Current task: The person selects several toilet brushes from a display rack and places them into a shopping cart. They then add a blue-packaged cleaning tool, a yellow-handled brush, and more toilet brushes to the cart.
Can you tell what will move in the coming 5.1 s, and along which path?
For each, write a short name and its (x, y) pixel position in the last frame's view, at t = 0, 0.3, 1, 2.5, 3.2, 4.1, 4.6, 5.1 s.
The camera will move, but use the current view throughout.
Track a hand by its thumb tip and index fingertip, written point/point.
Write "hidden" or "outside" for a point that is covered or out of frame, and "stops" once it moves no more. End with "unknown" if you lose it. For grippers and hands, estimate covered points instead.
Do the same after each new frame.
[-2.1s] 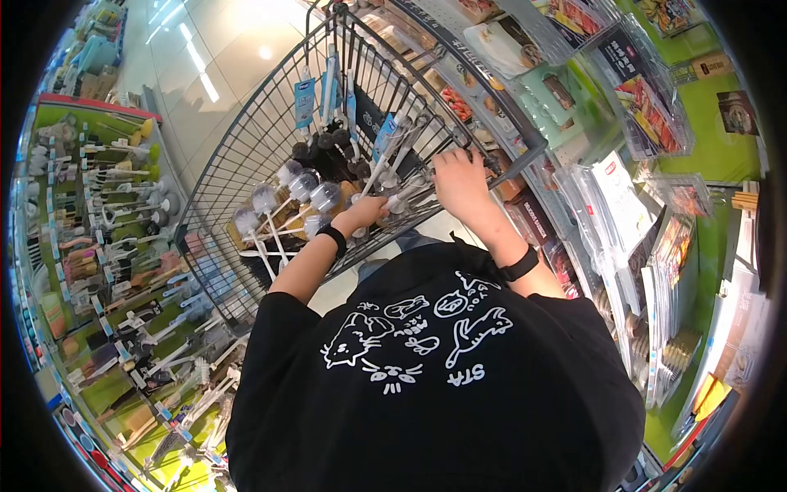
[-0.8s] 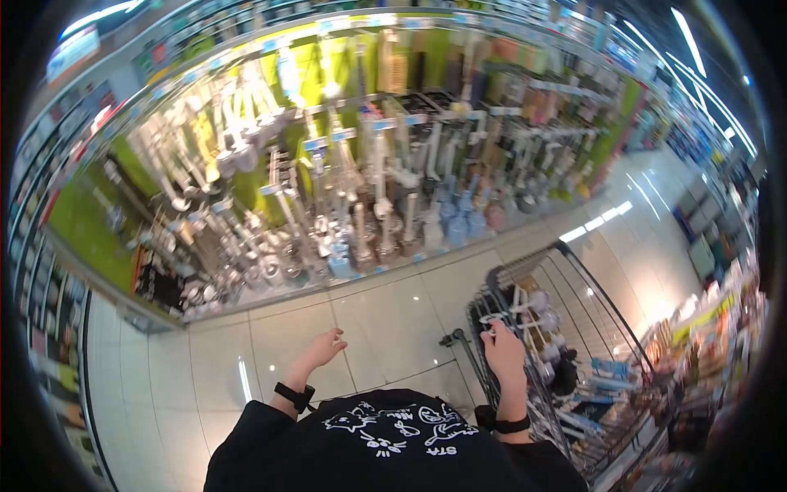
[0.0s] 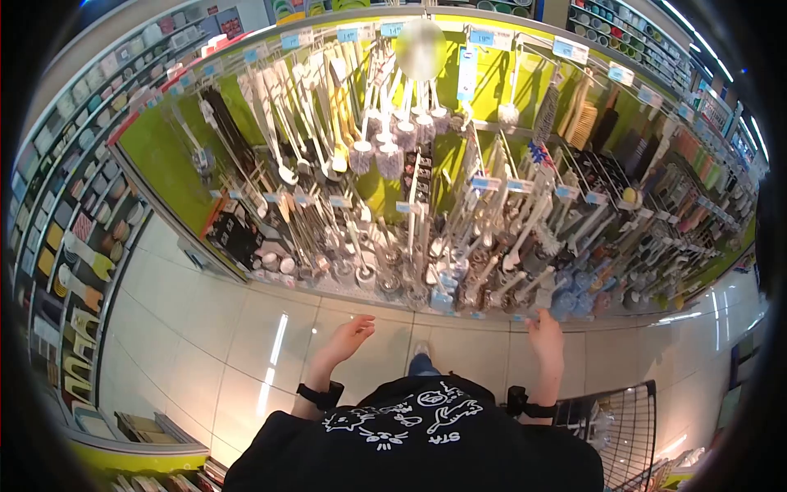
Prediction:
white toilet brush with grey bristles: (419, 108) (419, 108) (405, 108) (378, 186) (481, 271) (627, 428) (659, 426) (638, 441)
white toilet brush with grey bristles: hidden hidden hidden (383, 122) (535, 429) outside hidden outside
left hand: (372, 329)/(373, 319) (369, 255)/(369, 245) (344, 179)/(339, 159) (356, 164)/(362, 161) (481, 293)/(483, 297) (645, 441)/(635, 447) (668, 444)/(661, 450) (647, 460)/(642, 462)
right hand: (529, 322)/(539, 311) (495, 210)/(498, 200) (398, 89)/(400, 84) (380, 131)/(383, 129) (526, 426)/(535, 426) outside unknown

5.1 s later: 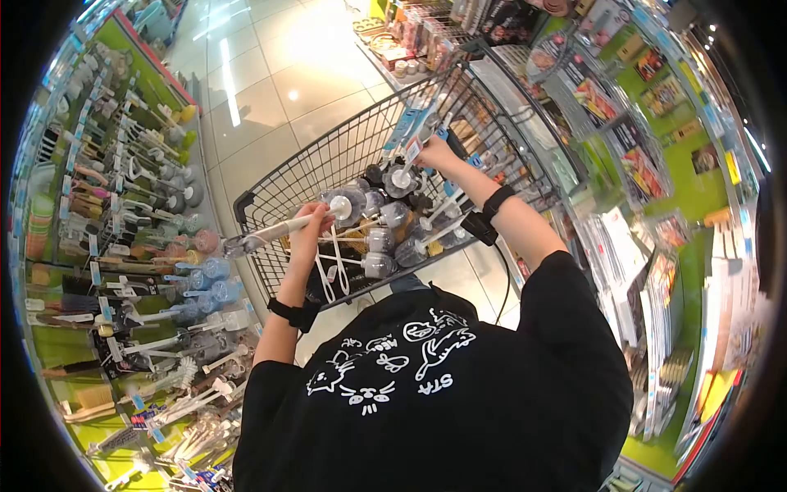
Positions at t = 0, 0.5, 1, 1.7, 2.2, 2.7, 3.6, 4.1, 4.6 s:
white toilet brush with grey bristles: (301, 223) (319, 231) (394, 176) (432, 156) (435, 161) (434, 175) hidden hidden hidden
white toilet brush with grey bristles: (411, 157) (414, 156) (427, 138) (427, 138) (427, 138) hidden hidden hidden hidden
left hand: (320, 207)/(326, 207) (337, 203)/(341, 206) (398, 190)/(394, 189) (349, 246)/(343, 243) (356, 281)/(346, 278) (359, 334)/(344, 329) outside outside outside
right hand: (410, 152)/(413, 154) (417, 143)/(418, 141) (415, 154)/(399, 128) (433, 138)/(440, 142) (442, 134)/(446, 142) (450, 150)/(450, 147) (293, 467)/(282, 463) outside outside

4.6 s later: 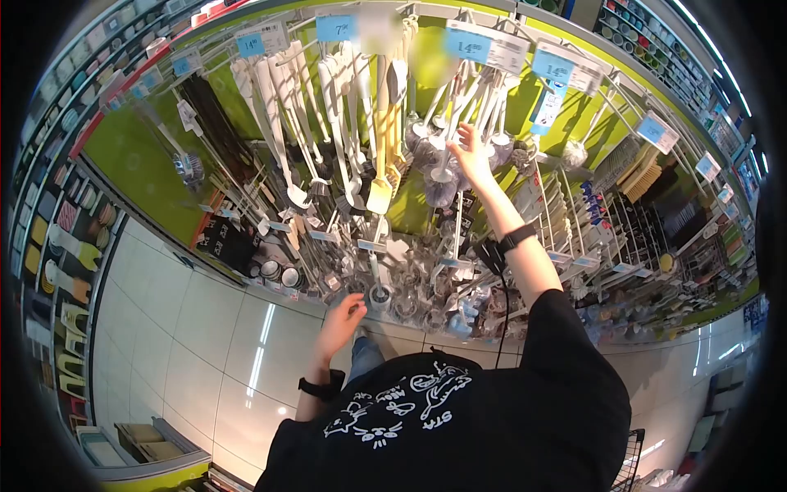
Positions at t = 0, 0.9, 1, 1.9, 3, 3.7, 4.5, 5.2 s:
white toilet brush with grey bristles: (448, 148) (438, 228) (404, 245) (323, 222) (325, 235) (541, 461) (646, 464) outside
white toilet brush with grey bristles: hidden hidden hidden (480, 141) (537, 446) hidden hidden hidden
left hand: (363, 310)/(362, 298) (402, 224)/(408, 205) (396, 231)/(399, 220) (340, 210)/(342, 225) (364, 245)/(353, 261) (562, 477)/(538, 480) (652, 470)/(639, 473) outside
right hand: (448, 141)/(461, 125) (395, 217)/(401, 215) (374, 214)/(378, 205) (487, 126)/(488, 124) (548, 428)/(530, 430) unknown

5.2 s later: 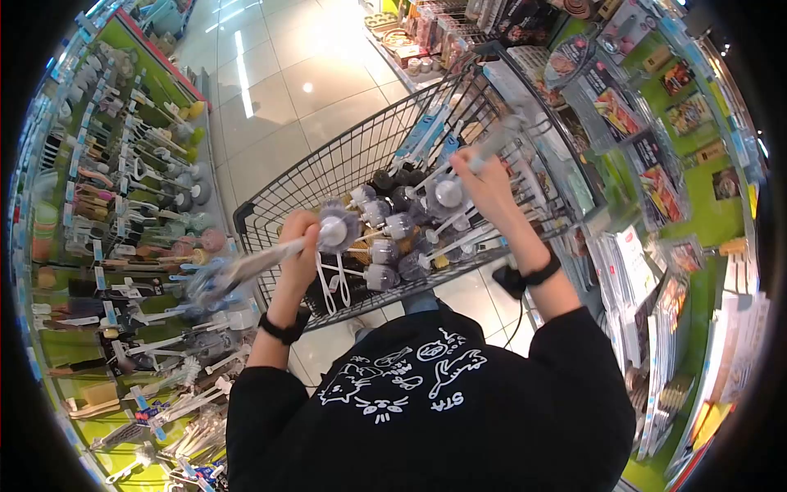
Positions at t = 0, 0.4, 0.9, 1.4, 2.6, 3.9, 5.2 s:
white toilet brush with grey bristles: (283, 251) (356, 198) (353, 218) (410, 188) (435, 170) (431, 171) hidden
white toilet brush with grey bristles: (473, 162) (421, 145) (422, 154) (424, 149) (424, 149) (424, 149) (418, 159)
left hand: (315, 223)/(317, 228) (371, 196)/(366, 199) (367, 216)/(361, 222) (407, 212)/(401, 203) (347, 306)/(345, 306) stops
right hand: (455, 162)/(462, 162) (410, 144)/(414, 148) (430, 142)/(429, 148) (407, 189)/(405, 182) (457, 141)/(459, 141) (387, 219)/(381, 207) (438, 140)/(436, 139)

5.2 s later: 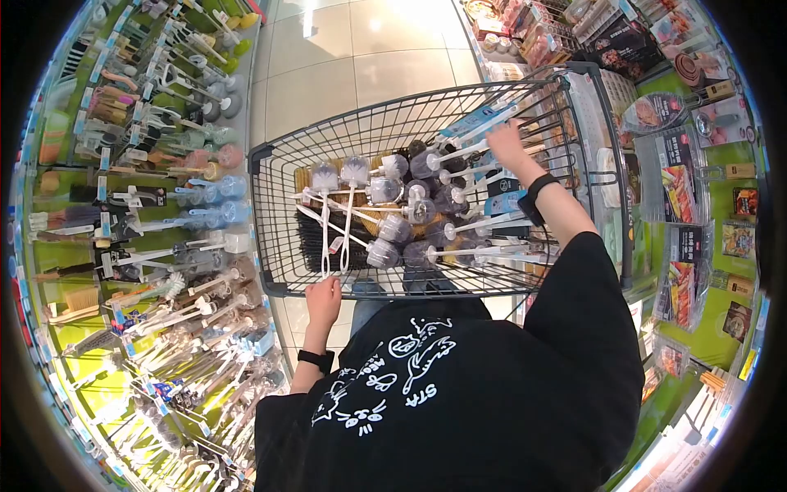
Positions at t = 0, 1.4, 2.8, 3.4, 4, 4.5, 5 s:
white toilet brush with grey bristles: (465, 151) (473, 177) hidden hidden hidden hidden hidden
left hand: (338, 282)/(337, 281) (338, 281)/(337, 280) (286, 317)/(283, 309) (348, 428)/(344, 426) (313, 482)/(311, 479) (187, 468)/(182, 466) (142, 432)/(139, 431)
right hand: (494, 141)/(492, 139) (411, 188)/(413, 170) outside (347, 366)/(334, 338) (284, 460)/(270, 447) (230, 419)/(216, 403) (190, 435)/(179, 424)

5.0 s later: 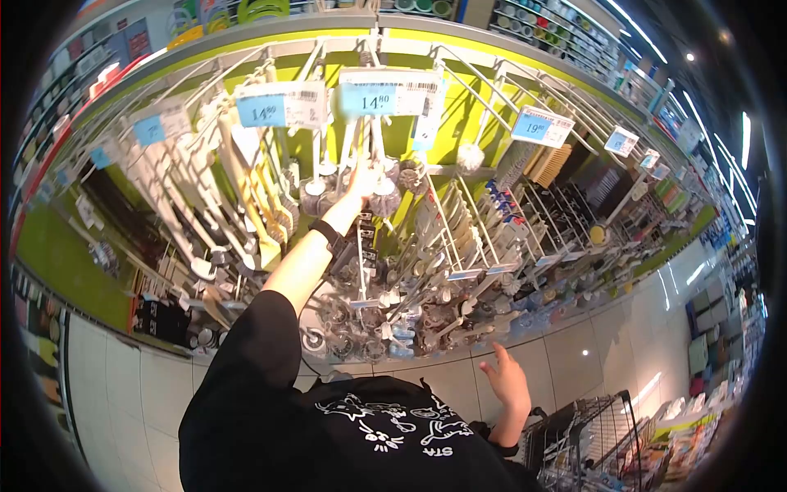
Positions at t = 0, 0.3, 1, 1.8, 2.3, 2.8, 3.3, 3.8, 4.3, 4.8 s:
white toilet brush with grey bristles: (379, 154) (381, 167) (390, 234) (484, 402) (450, 449) (459, 437) (530, 486) outside outside (629, 467)
white toilet brush with grey bristles: (344, 171) (344, 171) (344, 171) (347, 171) (356, 184) (388, 262) (531, 395) (609, 440) (627, 423) (607, 415)
left hand: (382, 167)/(372, 152) (383, 163)/(385, 159) (378, 259)/(384, 262) (361, 175)/(352, 158) (370, 181)/(368, 183) (393, 279)/(394, 275) (513, 411)/(509, 411) (596, 447)/(593, 446) (627, 423)/(624, 425) (606, 419)/(603, 418)
right hand: (483, 365)/(497, 346) (462, 388)/(482, 374) (411, 369)/(429, 342) (435, 398)/(436, 397) (407, 428)/(407, 429) (431, 433)/(430, 426) outside outside outside (628, 464)/(631, 462)

